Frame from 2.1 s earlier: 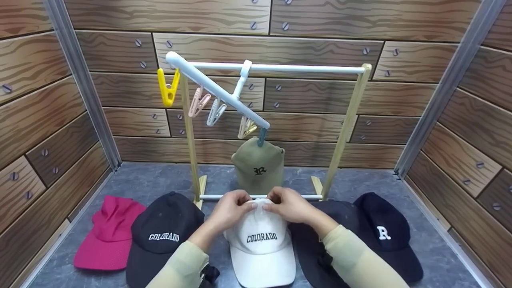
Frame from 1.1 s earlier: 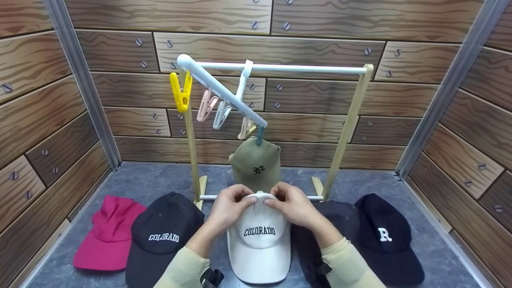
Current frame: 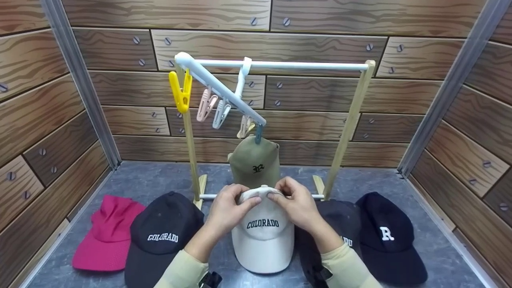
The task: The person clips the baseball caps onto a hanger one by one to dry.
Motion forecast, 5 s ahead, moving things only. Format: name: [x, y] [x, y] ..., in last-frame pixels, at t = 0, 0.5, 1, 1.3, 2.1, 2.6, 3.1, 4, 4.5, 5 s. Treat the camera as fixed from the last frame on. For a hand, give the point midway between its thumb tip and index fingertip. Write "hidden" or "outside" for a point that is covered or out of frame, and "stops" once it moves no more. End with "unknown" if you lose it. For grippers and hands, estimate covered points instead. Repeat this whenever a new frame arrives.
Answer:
white Colorado baseball cap: [263, 230] [264, 229] [263, 229] [265, 231] [264, 235] [263, 235] [262, 236] [261, 230] [259, 219] [255, 208]
left hand: [264, 199] [262, 198] [259, 195] [259, 195] [260, 196] [259, 196] [259, 196] [259, 192] [258, 182] [258, 170]
right hand: [279, 196] [279, 194] [277, 192] [278, 193] [279, 193] [278, 193] [280, 194] [276, 189] [272, 180] [268, 170]

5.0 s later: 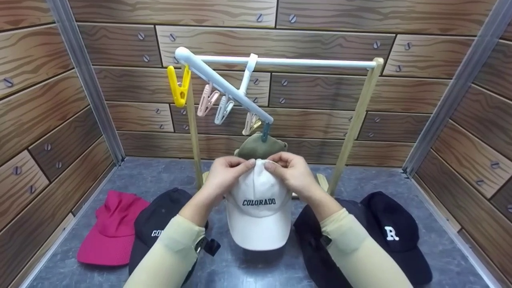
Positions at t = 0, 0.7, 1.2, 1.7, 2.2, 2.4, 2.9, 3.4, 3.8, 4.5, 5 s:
white Colorado baseball cap: [259, 206] [254, 197] [252, 190] [248, 187] stops
left hand: [262, 168] [258, 159] [255, 154] [252, 151] stops
right hand: [273, 168] [267, 160] [265, 154] [264, 146] [262, 135] [259, 135] [260, 131] stops

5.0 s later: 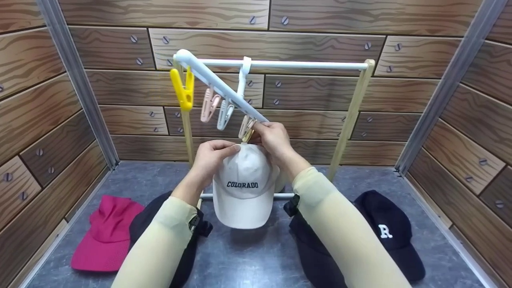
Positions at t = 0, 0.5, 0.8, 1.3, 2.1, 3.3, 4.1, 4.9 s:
white Colorado baseball cap: [242, 187] [241, 185] [241, 184] [244, 183] [249, 181] [254, 179] [256, 173] [254, 172]
pale blue hanger with clips: [228, 93] [231, 92] [233, 91] [236, 90] [240, 90] [229, 93] stops
left hand: [248, 151] [245, 149] [246, 147] [248, 146] [251, 142] [251, 147] [242, 154] [238, 158]
right hand: [256, 132] [257, 132] [257, 132] [259, 133] [262, 135] [263, 138] [266, 146] [274, 154]

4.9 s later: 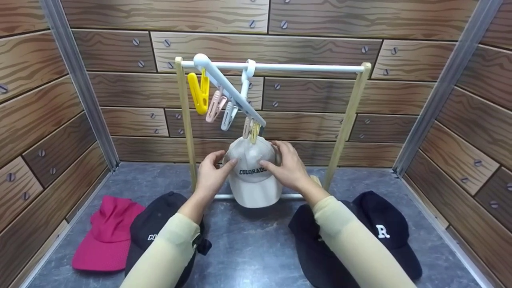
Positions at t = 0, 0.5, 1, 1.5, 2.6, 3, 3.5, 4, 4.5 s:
left hand: [238, 159] [239, 167] [245, 173] [254, 179] [270, 193] [277, 197] [291, 204] [307, 211] [314, 211]
right hand: [274, 155] [280, 161] [285, 167] [292, 175] [309, 186] [315, 189] [323, 193] [330, 196] [333, 200]

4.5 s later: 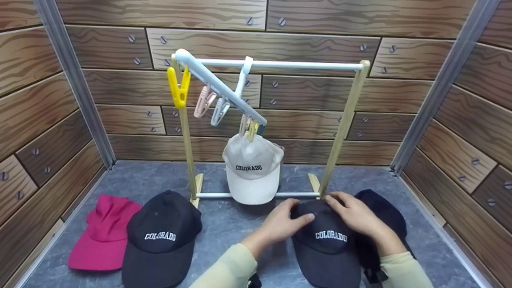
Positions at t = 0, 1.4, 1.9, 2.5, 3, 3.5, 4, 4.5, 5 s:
black Colorado baseball cap: [326, 242] [323, 247] [319, 248] [315, 249] [310, 248] [306, 246] [303, 245] [303, 245] [298, 243]
right hand: [331, 198] [333, 209] [331, 211] [330, 214] [325, 212] [322, 210] [320, 209] [318, 206] [317, 205]

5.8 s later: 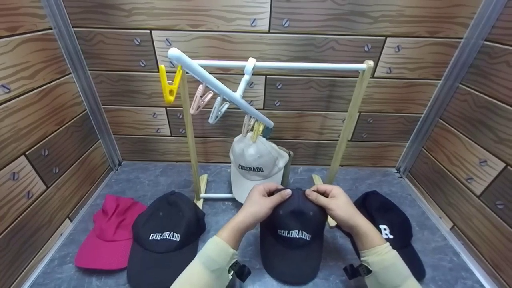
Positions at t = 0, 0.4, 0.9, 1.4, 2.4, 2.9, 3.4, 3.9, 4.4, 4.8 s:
black Colorado baseball cap: [293, 237] [288, 232] [280, 226] [270, 219] [253, 203] [248, 195] [244, 189] [243, 184] stops
left hand: [297, 196] [290, 191] [282, 185] [273, 179] [255, 164] [250, 159] [244, 153] [242, 148] stops
right hand: [311, 198] [306, 193] [298, 187] [289, 182] [270, 166] [266, 161] [261, 156] [259, 151] [256, 144] [254, 136]

